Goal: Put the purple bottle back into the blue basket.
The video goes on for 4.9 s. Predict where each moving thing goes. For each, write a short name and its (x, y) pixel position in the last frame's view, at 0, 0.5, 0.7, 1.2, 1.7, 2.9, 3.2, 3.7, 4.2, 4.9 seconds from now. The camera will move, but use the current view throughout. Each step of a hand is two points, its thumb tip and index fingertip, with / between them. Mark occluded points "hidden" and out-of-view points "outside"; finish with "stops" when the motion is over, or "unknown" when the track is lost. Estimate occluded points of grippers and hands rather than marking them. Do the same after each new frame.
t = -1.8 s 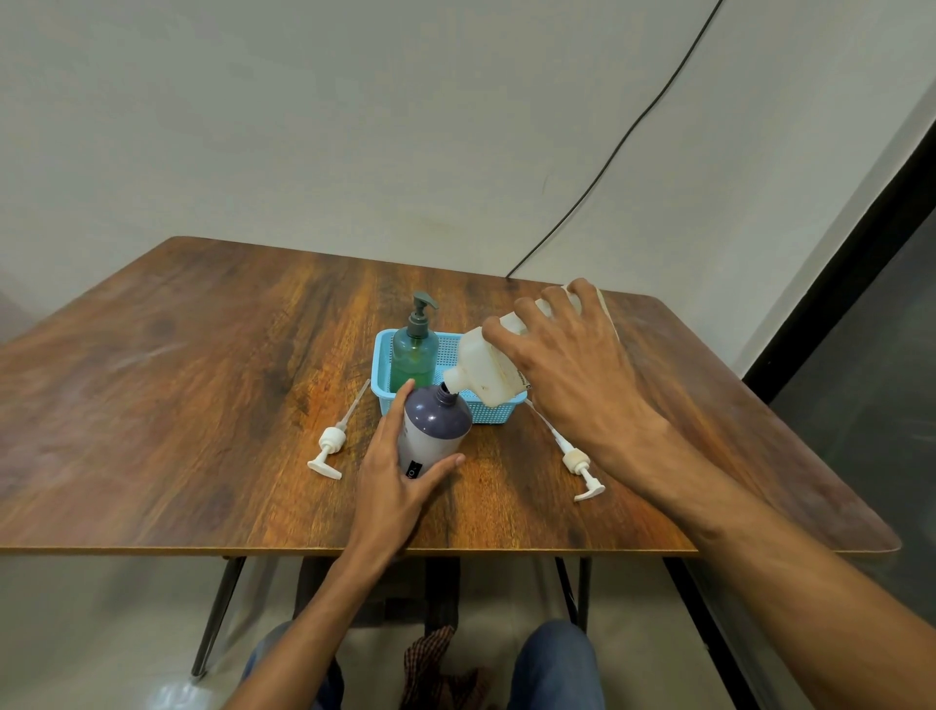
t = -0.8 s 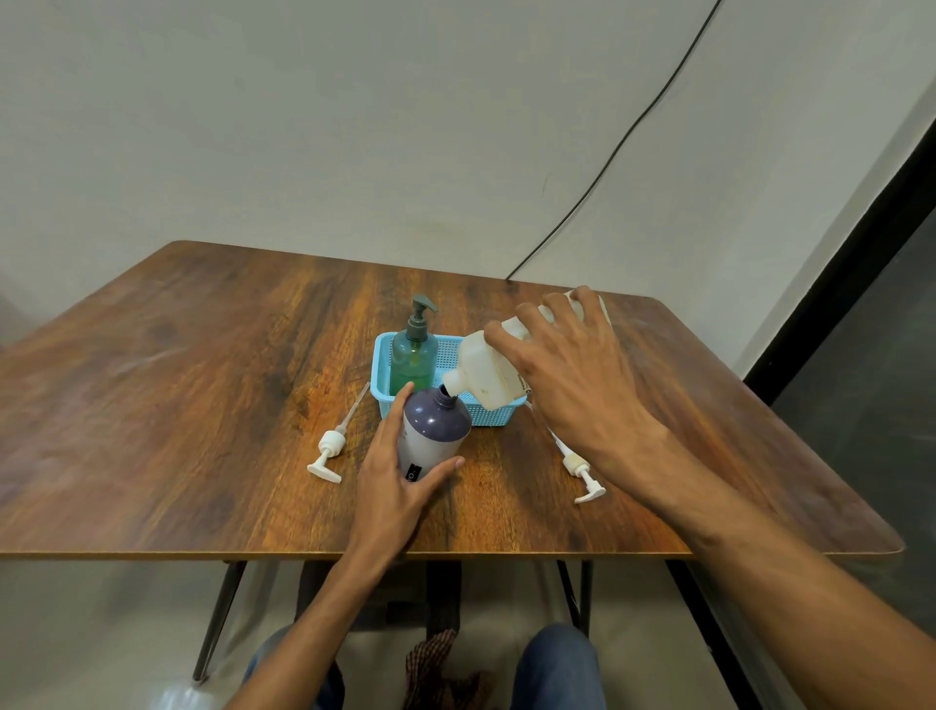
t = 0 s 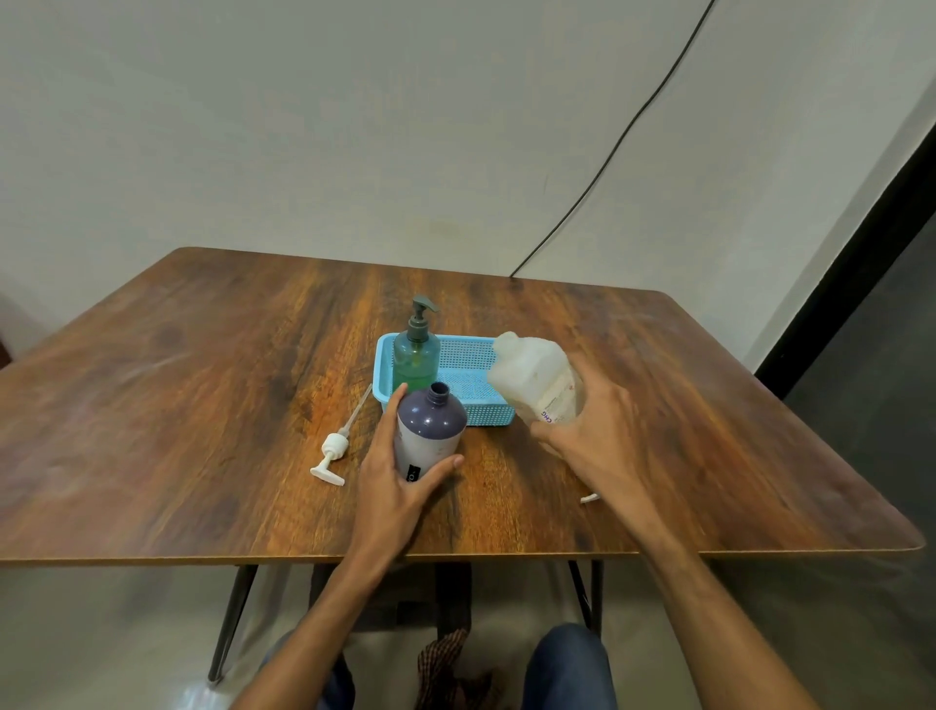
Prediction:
white translucent bottle: (540, 385) (541, 434) stops
white pump dispenser head: (335, 447) (335, 447) (335, 447) (335, 447) (335, 447) (315, 369) (328, 360) (397, 341) (426, 367) (429, 388)
left hand: (460, 456)/(404, 384) (460, 458)/(400, 389) (461, 457)/(400, 390) (432, 459)/(366, 384) (358, 453)/(322, 421) (332, 386)/(321, 355) (346, 373)/(339, 350) (415, 349)/(400, 343) (448, 382)/(421, 377) (423, 395)/(418, 352)
right hand: (524, 425)/(547, 367) (506, 448)/(559, 404) (501, 455)/(563, 408) (440, 492)/(474, 455) (388, 469)/(445, 409) (389, 470)/(441, 414) (390, 471)/(441, 415) (390, 471)/(442, 411) stops

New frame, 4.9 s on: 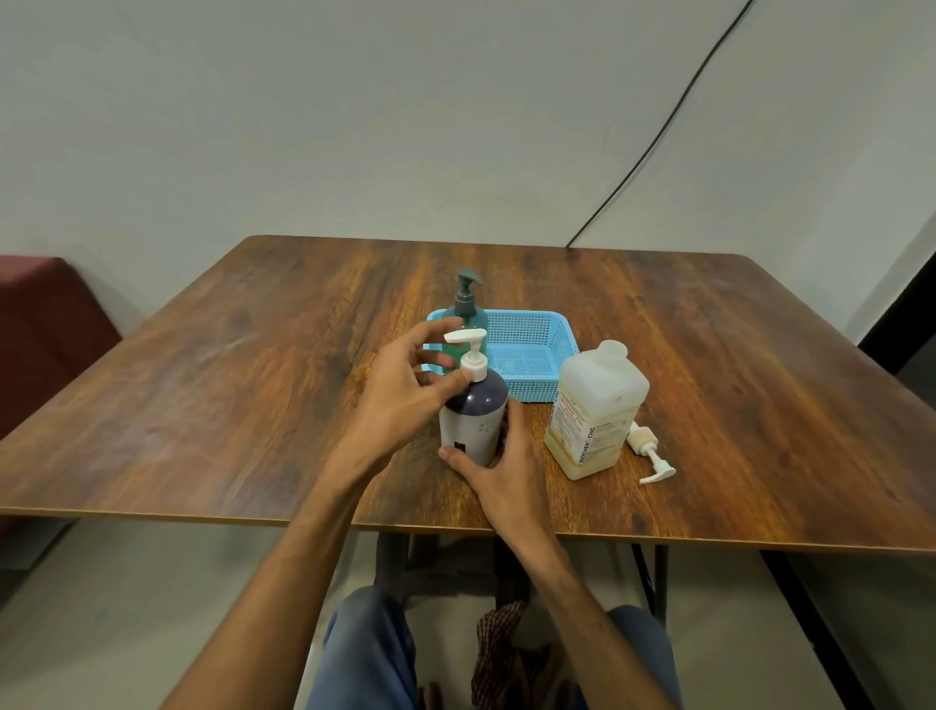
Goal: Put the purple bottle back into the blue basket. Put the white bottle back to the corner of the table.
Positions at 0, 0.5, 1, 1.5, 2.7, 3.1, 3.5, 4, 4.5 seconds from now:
purple bottle: (474, 414) (473, 414) (473, 415) (473, 415) (473, 416) (474, 414) (469, 413) (491, 360) (541, 323)
white pump dispenser head: (474, 363) (474, 363) (473, 364) (474, 364) (473, 362) (472, 361) (473, 365) (492, 298) (544, 267)
left hand: (469, 370)/(463, 327) (459, 365)/(471, 340) (464, 371)/(470, 344) (475, 371)/(478, 350) (481, 373)/(471, 343) (477, 374)/(473, 348) (492, 434)/(464, 363) (519, 370)/(475, 314) (568, 328)/(520, 288)
right hand: (439, 445)/(497, 385) (438, 445)/(491, 386) (439, 443)/(492, 386) (440, 445)/(492, 387) (437, 444)/(490, 387) (440, 444)/(493, 386) (448, 461)/(491, 395) (472, 473)/(509, 416) (472, 468)/(511, 409)

